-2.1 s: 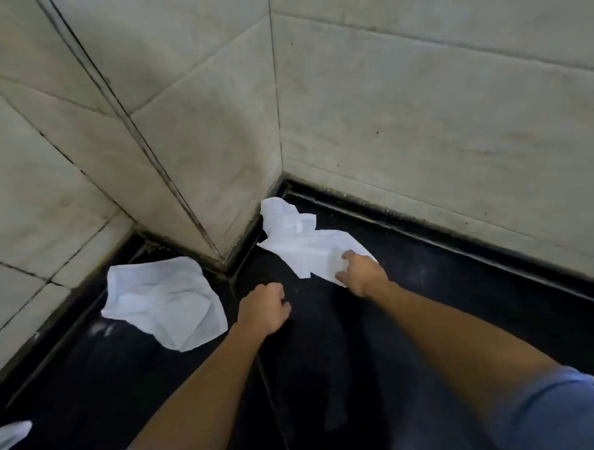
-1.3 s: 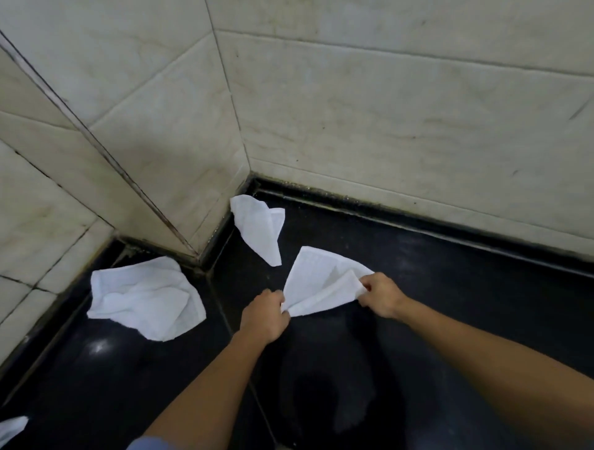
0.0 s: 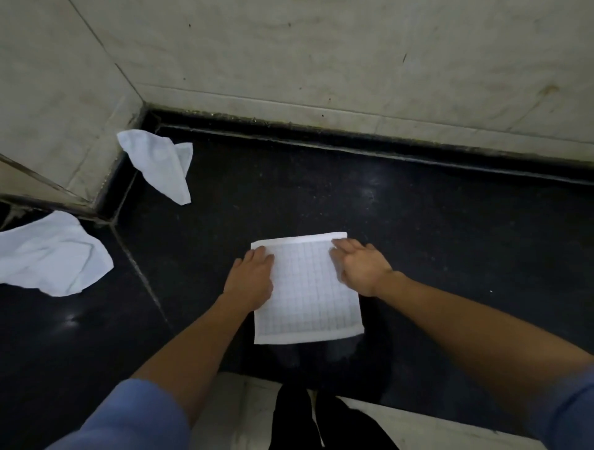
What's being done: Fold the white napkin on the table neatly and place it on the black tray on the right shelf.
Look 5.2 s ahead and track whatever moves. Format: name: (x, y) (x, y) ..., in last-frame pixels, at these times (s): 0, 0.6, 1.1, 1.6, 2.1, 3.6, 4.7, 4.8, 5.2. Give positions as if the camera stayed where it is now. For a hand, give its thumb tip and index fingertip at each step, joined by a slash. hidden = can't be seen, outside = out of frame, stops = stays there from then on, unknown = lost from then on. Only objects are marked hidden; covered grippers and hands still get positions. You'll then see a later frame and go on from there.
white square napkin: (306, 289) (306, 293) (314, 307) (314, 286) (307, 284) (269, 288) (281, 288) (282, 288) (313, 290)
left hand: (270, 276)/(272, 251) (288, 351)/(286, 331) (278, 358)/(277, 354) (263, 271)/(267, 269) (270, 274)/(272, 272) (224, 308)/(222, 295) (241, 302)/(239, 280) (229, 301)/(226, 283) (247, 272)/(249, 255)
right hand: (339, 269)/(333, 249) (375, 369)/(359, 343) (367, 345)/(364, 343) (361, 261)/(360, 259) (345, 271)/(342, 269) (266, 287)/(273, 288) (290, 275)/(294, 254) (291, 274)/(295, 261) (322, 287)/(323, 279)

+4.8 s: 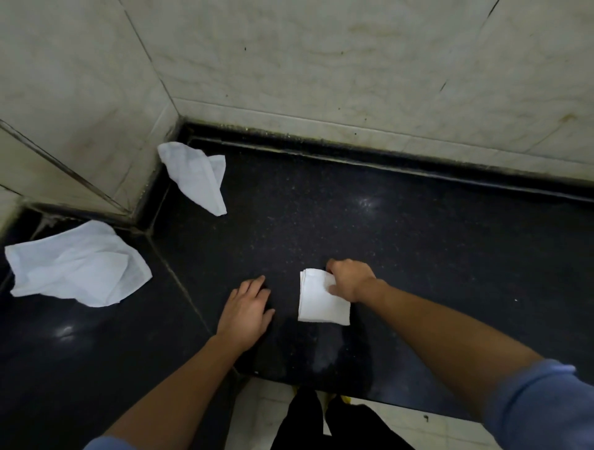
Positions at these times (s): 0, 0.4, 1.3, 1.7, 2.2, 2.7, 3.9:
white square napkin: (322, 298) (360, 298) outside outside outside outside outside
left hand: (272, 311)/(267, 293) (295, 282)/(293, 266) outside outside outside outside outside
right hand: (330, 284)/(332, 272) (367, 296)/(367, 289) outside outside outside outside outside

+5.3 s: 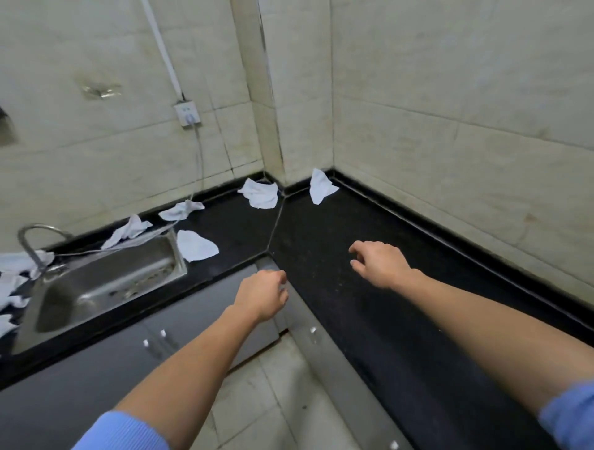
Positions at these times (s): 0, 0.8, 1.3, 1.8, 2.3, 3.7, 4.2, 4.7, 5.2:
white square napkin: (321, 186) (321, 186) (321, 186) (321, 189) (304, 205) (313, 237) (312, 238) (310, 231) (306, 235)
left hand: (286, 286)/(284, 279) (239, 207)/(238, 208) (255, 200)/(255, 202) (253, 204)/(253, 206) (261, 204)/(262, 206) (274, 234)/(278, 233) (297, 216)/(300, 217) (293, 235)/(307, 227) (285, 245)/(300, 239)
right hand: (351, 258)/(350, 248) (286, 207)/(290, 205) (301, 198)/(306, 198) (314, 203)/(319, 202) (314, 213)/(310, 214) (336, 222)/(339, 221) (327, 234)/(327, 228) (316, 247)/(316, 247) (306, 264)/(303, 259)

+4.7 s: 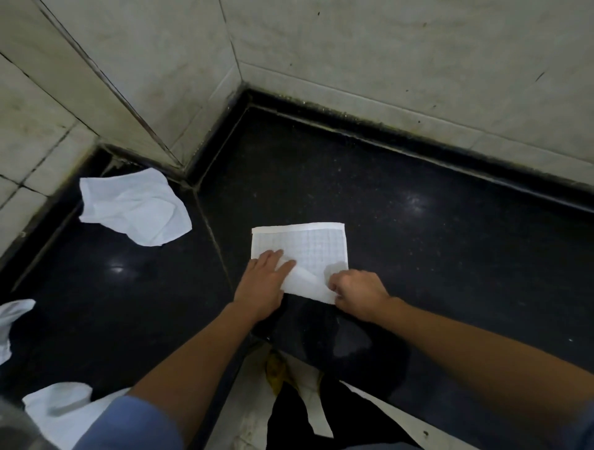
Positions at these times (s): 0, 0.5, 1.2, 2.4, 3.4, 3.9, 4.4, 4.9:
white square napkin: (303, 259) (308, 282) (310, 309) (306, 283) (279, 292) (273, 287) (281, 289) (283, 293)
left hand: (281, 287)/(293, 256) (288, 325)/(307, 297) (261, 351)/(264, 352) (266, 323)/(266, 320) (240, 311)/(240, 295) (225, 316)/(226, 300) (271, 310)/(269, 274) (235, 333)/(227, 309)
right hand: (340, 294)/(334, 287) (351, 344)/(343, 342) (365, 363)/(361, 355) (342, 304)/(345, 304) (292, 283)/(296, 279) (261, 298)/(268, 287) (295, 297)/(294, 262) (279, 274)/(279, 260)

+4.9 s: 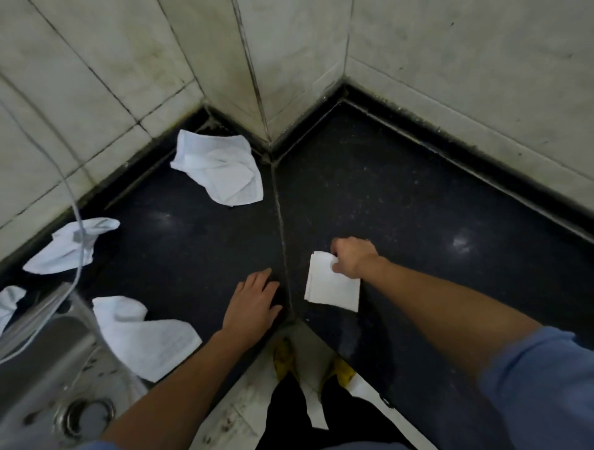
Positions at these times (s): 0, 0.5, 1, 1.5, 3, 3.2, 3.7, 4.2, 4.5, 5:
white square napkin: (332, 283) (368, 295) outside outside hidden hidden hidden hidden hidden hidden
left hand: (282, 303)/(279, 280) (292, 293)/(291, 280) (510, 441)/(511, 418) outside unknown
right hand: (334, 264)/(335, 252) (366, 297)/(370, 290) outside unknown

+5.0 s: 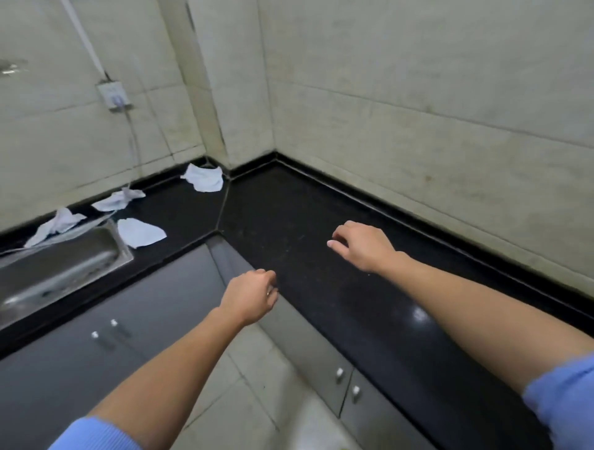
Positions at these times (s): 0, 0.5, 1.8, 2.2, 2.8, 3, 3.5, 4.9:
white square napkin: (205, 179) (205, 179) (205, 179) (204, 176) (188, 182) (192, 202) (196, 216) (202, 214)
left hand: (277, 285)/(275, 281) (181, 233)/(180, 231) (161, 189)/(160, 191) (164, 193)/(164, 195) (156, 200)/(156, 201) (161, 211)/(159, 213) (169, 217)/(167, 218) (183, 240)/(182, 235)
right hand: (329, 241)/(335, 241) (224, 202)/(231, 203) (207, 177)/(214, 177) (209, 175)/(213, 177) (190, 190)/(189, 193) (187, 214)/(188, 217) (212, 197)/(217, 197) (223, 221)/(225, 222)

